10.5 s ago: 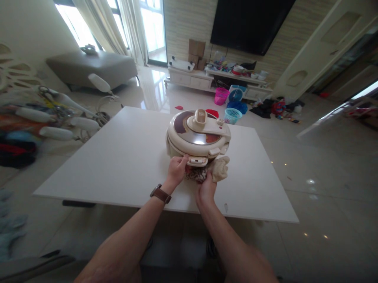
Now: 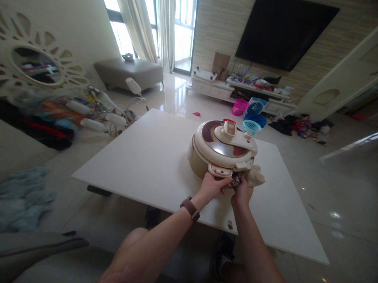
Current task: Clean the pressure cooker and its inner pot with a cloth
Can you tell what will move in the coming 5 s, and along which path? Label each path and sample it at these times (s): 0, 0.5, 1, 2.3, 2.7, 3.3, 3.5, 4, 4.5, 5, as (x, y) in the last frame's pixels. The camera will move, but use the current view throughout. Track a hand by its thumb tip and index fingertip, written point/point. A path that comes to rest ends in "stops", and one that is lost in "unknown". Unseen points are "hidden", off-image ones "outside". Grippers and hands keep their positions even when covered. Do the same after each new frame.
cream and brown pressure cooker: (222, 151) (221, 151) (218, 150) (202, 154) (206, 153) (215, 151) (215, 149) (220, 147) (233, 153) (233, 153)
beige cloth with brown pattern: (242, 180) (251, 177) (244, 179) (241, 181) (247, 185) (244, 183) (245, 183) (245, 183) (260, 188) (224, 182)
left hand: (236, 178)/(230, 180) (239, 173)/(232, 177) (220, 175)/(215, 179) (170, 149)/(171, 154) unknown

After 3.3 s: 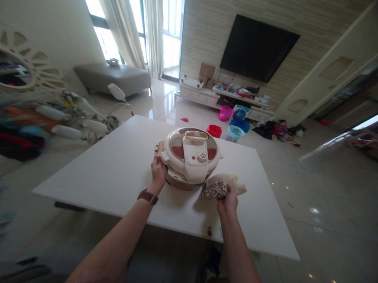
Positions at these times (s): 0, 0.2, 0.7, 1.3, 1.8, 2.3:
beige cloth with brown pattern: (223, 187) (224, 188) (224, 187) (235, 192) (198, 189) (161, 142)
left hand: (162, 153)/(165, 152) (163, 148)/(167, 149) (168, 150)/(170, 151) (190, 186)/(191, 191) (185, 185)/(197, 185) (175, 154)/(172, 148)
right hand: (226, 184)/(227, 183) (228, 185)/(229, 184) (227, 184)/(228, 184) (243, 196)/(243, 190) (223, 199)/(221, 189) (217, 195)/(215, 189)

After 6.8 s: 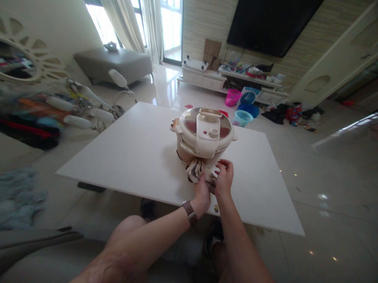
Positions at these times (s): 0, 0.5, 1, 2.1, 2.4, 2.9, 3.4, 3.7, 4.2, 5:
beige cloth with brown pattern: (201, 172) (172, 160) (169, 143) (159, 143) (160, 143) (159, 144) (160, 144) (160, 145) (169, 144) (168, 145)
left hand: (203, 172)/(202, 169) (171, 155)/(172, 151) (180, 148)/(177, 144) (169, 145)/(169, 143) (168, 145)/(168, 143) (168, 145)/(170, 143) (168, 145)/(168, 142) (168, 145)/(168, 143) (180, 148)/(178, 145) (179, 148)/(178, 144)
right hand: (219, 163)/(220, 162) (220, 162)/(222, 161) (214, 157)/(211, 160) (195, 160)/(194, 167) (195, 159)/(194, 168) (195, 159)/(195, 167) (195, 159)/(195, 168) (195, 159)/(196, 167) (210, 156)/(209, 163) (210, 155)/(208, 163)

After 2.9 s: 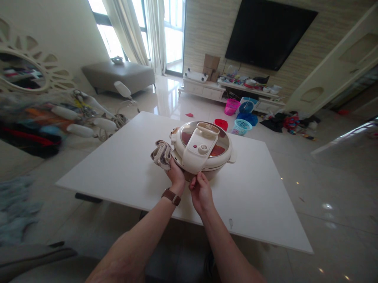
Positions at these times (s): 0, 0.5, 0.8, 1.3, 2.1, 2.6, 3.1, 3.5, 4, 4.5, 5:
beige cloth with brown pattern: (162, 155) (162, 155) (162, 156) (171, 155) (171, 156) (170, 154) (171, 153) (170, 153) (176, 139) (170, 153) (180, 137)
left hand: (170, 156)/(172, 154) (170, 155)/(170, 153) (170, 156)/(170, 153) (182, 159)/(180, 155) (182, 158)/(180, 155) (178, 155)/(176, 152) (179, 155)/(178, 152) (178, 155)/(176, 152) (185, 152)/(182, 146) (174, 152)/(173, 149) (191, 154)/(189, 145)
right hand: (198, 171)/(197, 179) (198, 171)/(197, 180) (198, 171)/(199, 179) (212, 167)/(212, 175) (212, 167)/(211, 175) (212, 167)/(211, 175) (213, 168)/(210, 176) (213, 167)/(211, 176) (212, 167)/(211, 176) (212, 167)/(210, 176) (222, 171)/(217, 174)

